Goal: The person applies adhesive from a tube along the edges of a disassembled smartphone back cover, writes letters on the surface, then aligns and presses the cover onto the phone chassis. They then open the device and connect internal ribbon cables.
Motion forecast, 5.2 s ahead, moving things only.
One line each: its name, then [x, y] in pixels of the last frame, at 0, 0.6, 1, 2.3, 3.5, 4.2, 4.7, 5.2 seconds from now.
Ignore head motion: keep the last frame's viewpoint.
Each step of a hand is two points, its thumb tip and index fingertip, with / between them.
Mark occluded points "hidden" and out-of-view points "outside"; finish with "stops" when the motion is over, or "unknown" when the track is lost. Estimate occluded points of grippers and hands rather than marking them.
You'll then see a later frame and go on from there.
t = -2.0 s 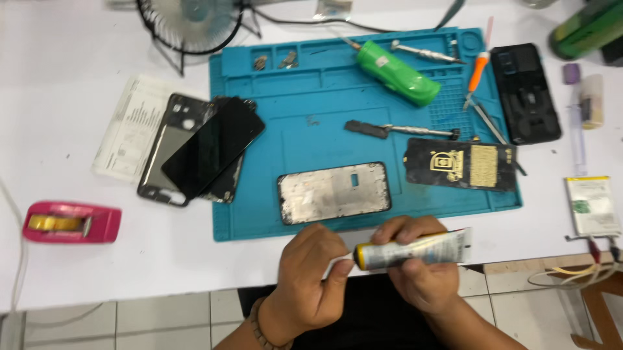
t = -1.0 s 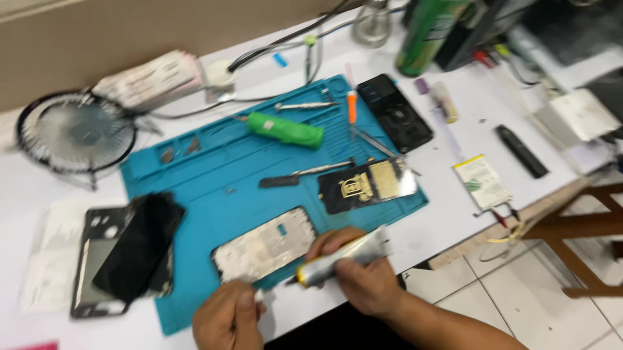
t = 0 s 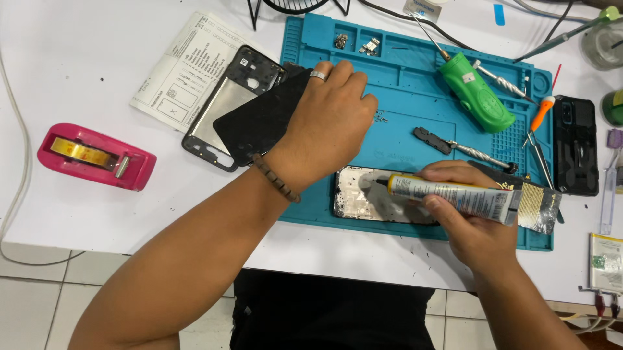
silver and yellow adhesive tube: [450, 196] [431, 202] [425, 203] [510, 171] [590, 250] [561, 251] [553, 247] [545, 246]
silver phone chassis with black rim: [382, 196] [382, 196] [382, 196] [382, 196] [390, 247] [385, 281] stops
left hand: [369, 121]/[358, 123] [366, 169]/[366, 114] [359, 170]/[360, 110] [356, 239]/[373, 175] [415, 209]/[436, 164] [399, 226]/[437, 197] [398, 224]/[434, 200] [396, 222]/[429, 198]
right hand: [429, 200]/[429, 183] [413, 206]/[411, 188] [406, 205]/[405, 189] [519, 184]/[495, 157] [546, 258]/[562, 222] [515, 258]/[522, 226] [505, 249]/[509, 224] [499, 243]/[505, 220]

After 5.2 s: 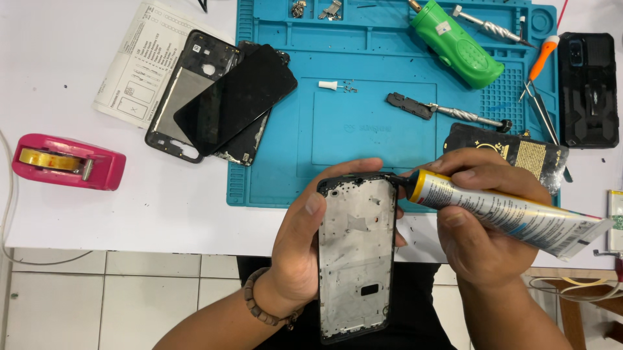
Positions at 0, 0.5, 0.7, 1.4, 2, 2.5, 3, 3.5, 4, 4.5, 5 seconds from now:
silver and yellow adhesive tube: [504, 212] [503, 211] [494, 205] [454, 188] [429, 181] [430, 182] [429, 187] [426, 197] [425, 212] [426, 224] [428, 238]
silver phone chassis with black rim: [357, 257] [359, 254] [357, 247] [349, 217] stops
left hand: [322, 201]/[378, 170] [325, 200]/[375, 171] [327, 197]/[369, 167] [343, 189]/[346, 149] stops
right hand: [453, 213]/[463, 186] [451, 209]/[463, 183] [441, 202]/[452, 180] [406, 187]/[419, 163] [388, 178]/[395, 160] [390, 178]/[396, 162] [389, 180]/[394, 166] [388, 186]/[392, 177] [385, 199]/[393, 187] [388, 213]/[394, 199] [392, 228]/[396, 213]

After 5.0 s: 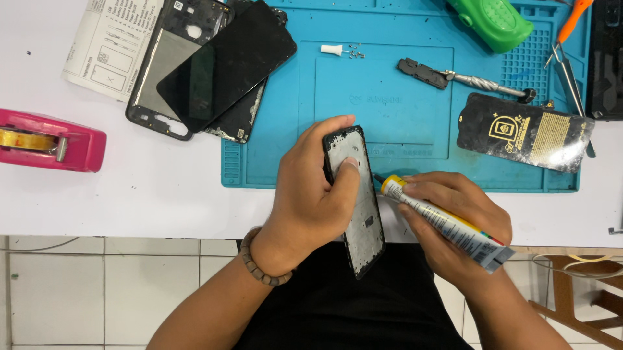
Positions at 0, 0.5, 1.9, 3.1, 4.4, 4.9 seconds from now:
silver and yellow adhesive tube: [444, 222] [446, 244] [475, 299] [453, 185] [514, 174] [471, 123]
silver phone chassis with black rim: [359, 201] [360, 202] [359, 199] [336, 113] [317, 91] [322, 122]
left hand: [346, 165]/[352, 125] [350, 165]/[350, 123] [346, 165]/[351, 123] [318, 80]/[315, 32] [287, 86]/[240, 27] [332, 171]/[247, 67]
right hand: [404, 211]/[409, 194] [405, 231]/[410, 213] [429, 281]/[437, 264] [401, 176]/[412, 160] [448, 177]/[474, 146] [423, 134]/[431, 111]

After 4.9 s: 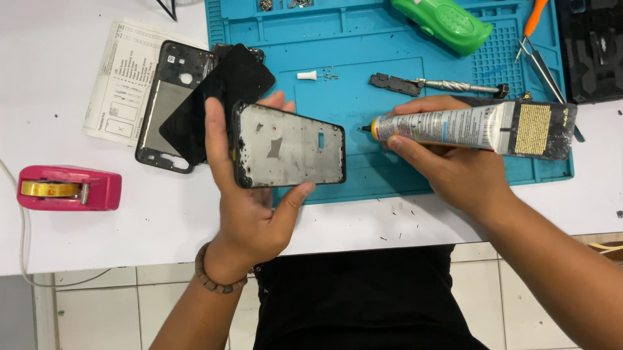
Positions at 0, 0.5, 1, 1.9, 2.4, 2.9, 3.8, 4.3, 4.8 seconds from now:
silver and yellow adhesive tube: [438, 127] [416, 130] [412, 136] [415, 156] [427, 173] [439, 189] [498, 171] [508, 165] [460, 150]
silver phone chassis with black rim: [289, 147] [293, 177] [295, 178] [300, 182] [302, 182] [304, 182] [310, 176] [329, 201] [321, 186]
left hand: [307, 188]/[217, 112] [324, 206]/[224, 150] [328, 208]/[227, 155] [333, 210]/[232, 160] [335, 210]/[236, 162] [336, 211]/[240, 161] [285, 184]/[264, 133] [312, 216]/[321, 192] [323, 196]/[287, 130]
right hand: [396, 143]/[400, 120] [374, 141]/[375, 123] [371, 145]/[372, 126] [375, 159]/[377, 141] [385, 174]/[386, 155] [394, 190]/[396, 171] [457, 174]/[459, 154] [468, 170]/[469, 148] [413, 162]/[418, 133]

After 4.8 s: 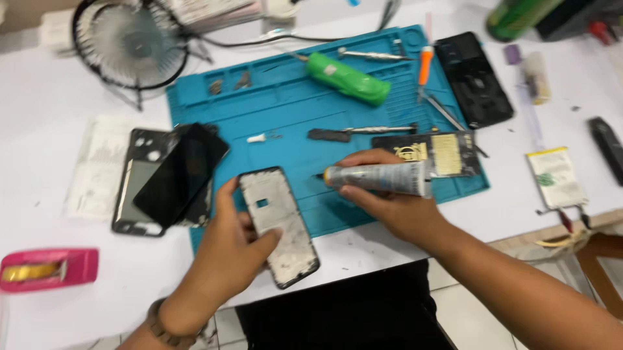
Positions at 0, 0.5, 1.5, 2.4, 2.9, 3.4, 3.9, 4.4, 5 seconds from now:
silver and yellow adhesive tube: [378, 178] [335, 165] [333, 170] [324, 202] [331, 221] [343, 244] [356, 270] [365, 300] [429, 224]
left hand: [280, 236]/[243, 183] [273, 225]/[245, 181] stops
right hand: [344, 194]/[343, 170] [305, 179]/[304, 161] [304, 181]/[303, 165] [296, 205]/[293, 194] [303, 220]/[302, 209] [315, 242]/[311, 228] [326, 266]/[323, 252] [335, 296]/[329, 278] [395, 241]/[392, 215]

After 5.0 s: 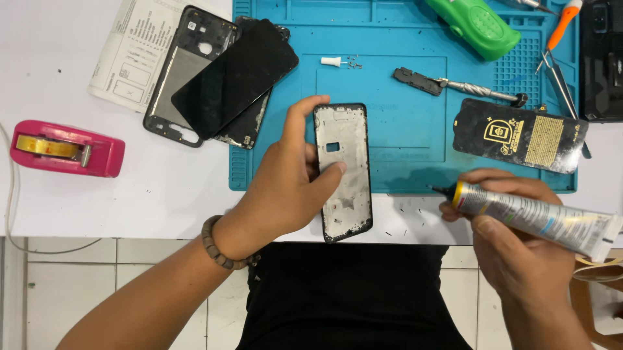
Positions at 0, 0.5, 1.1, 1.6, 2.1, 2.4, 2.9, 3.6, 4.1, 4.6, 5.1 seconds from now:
silver and yellow adhesive tube: [535, 216] [479, 151] [460, 152] [464, 151] [471, 150] [483, 150] [430, 165] [578, 178] [572, 180] [500, 171] [393, 150]
silver phone chassis with black rim: [344, 172] [345, 90] [347, 94] [346, 93] [347, 93] [348, 93] [354, 92] [364, 96] [370, 157] [362, 164] [362, 164]
left hand: [341, 171]/[328, 106] [348, 93]/[319, 25] [346, 94]/[318, 34] [343, 97]/[320, 33] [342, 98]/[319, 33] [340, 96]/[317, 31] [343, 94]/[319, 33] [343, 103]/outside [353, 144]/[409, 138] [336, 122]/[388, 89] [333, 205]/[321, 117]
right hand: [479, 224]/[486, 194] [429, 162]/[461, 134] [415, 162]/[443, 138] [419, 158]/[445, 139] [426, 155]/[452, 139] [433, 156]/[460, 140] [387, 177]/[404, 156] [533, 180]/[581, 156] [531, 180]/[549, 160] [449, 173]/[460, 148] [355, 158]/[357, 135]

